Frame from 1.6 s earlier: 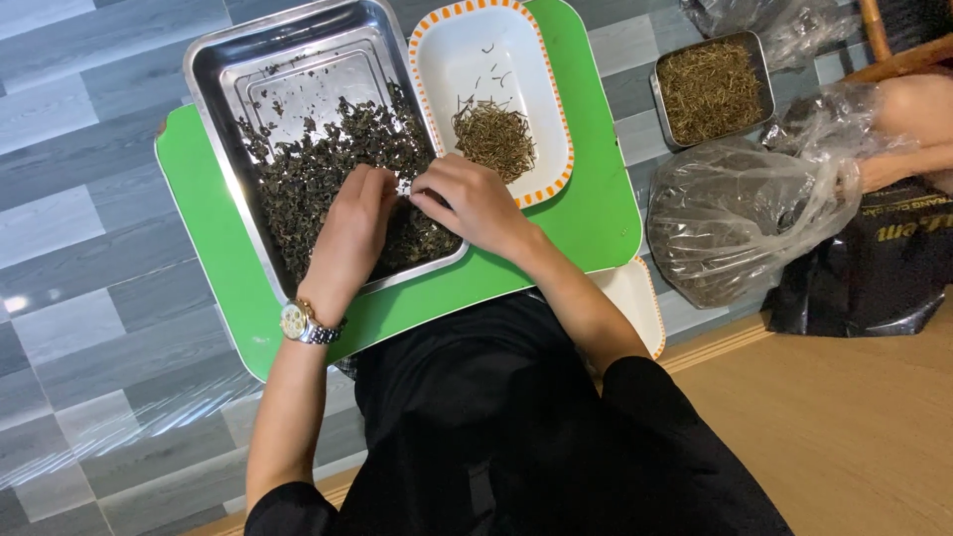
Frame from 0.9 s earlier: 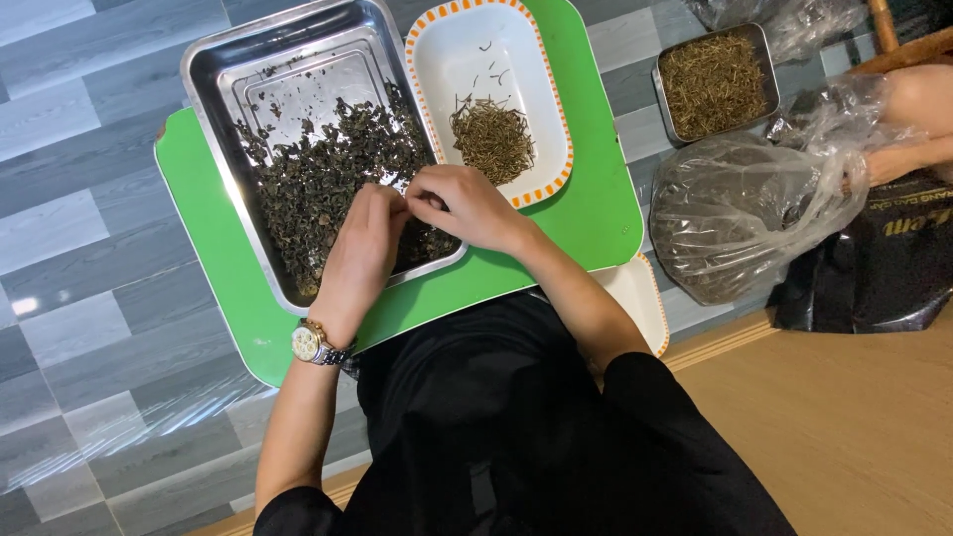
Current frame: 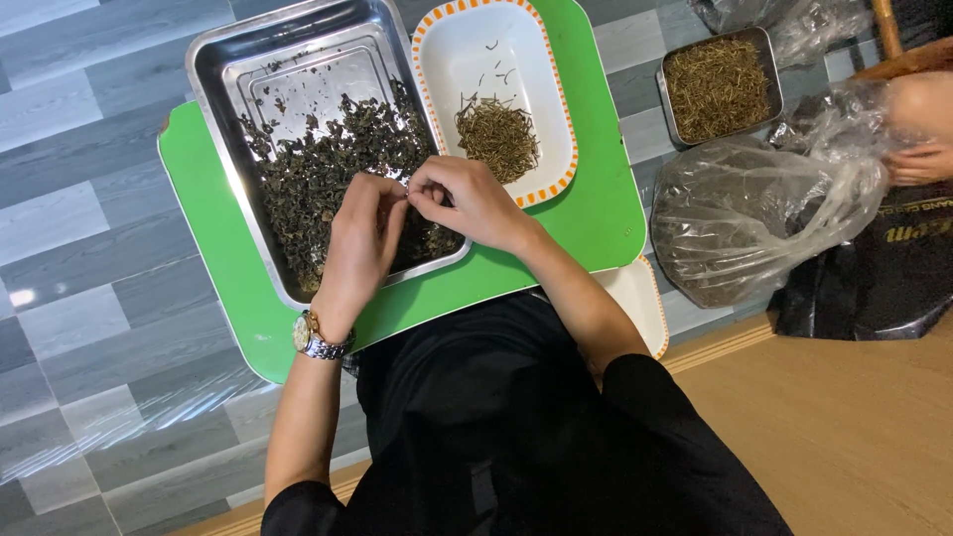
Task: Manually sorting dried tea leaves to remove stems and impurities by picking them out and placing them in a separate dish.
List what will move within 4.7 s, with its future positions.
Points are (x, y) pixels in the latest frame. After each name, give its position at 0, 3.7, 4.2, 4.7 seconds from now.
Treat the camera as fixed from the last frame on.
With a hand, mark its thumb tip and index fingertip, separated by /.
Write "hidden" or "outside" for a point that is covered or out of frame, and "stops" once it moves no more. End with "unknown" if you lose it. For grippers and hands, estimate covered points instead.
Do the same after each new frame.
left hand: (402, 201)/(403, 195) (374, 148)/(368, 155) (351, 165)/(343, 170) (364, 185)/(354, 179)

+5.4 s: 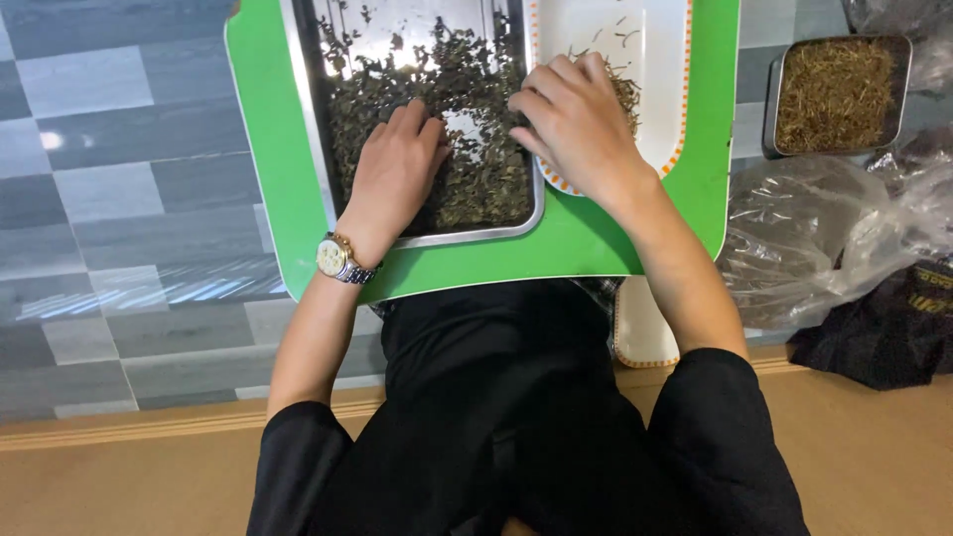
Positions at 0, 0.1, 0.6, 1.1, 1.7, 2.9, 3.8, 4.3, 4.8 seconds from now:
small dried tea stem with leaf: hidden hidden hidden hidden (471, 138) (529, 120) (609, 120) hidden hidden
left hand: (443, 147)/(433, 146) (443, 143)/(430, 142) (448, 121)/(445, 108) (457, 143)/(447, 128) (479, 151)/(462, 139) (524, 125)/(527, 122) (608, 117)/(606, 121) (574, 118)/(572, 119) (478, 103)/(465, 70)
right hand: (514, 132)/(518, 106) (504, 124)/(508, 106) (485, 118)/(488, 113) (474, 124)/(481, 120) (476, 134)/(480, 132) (600, 122)/(606, 120) (611, 124)/(610, 119) (618, 125)/(619, 124) (610, 131)/(612, 132)

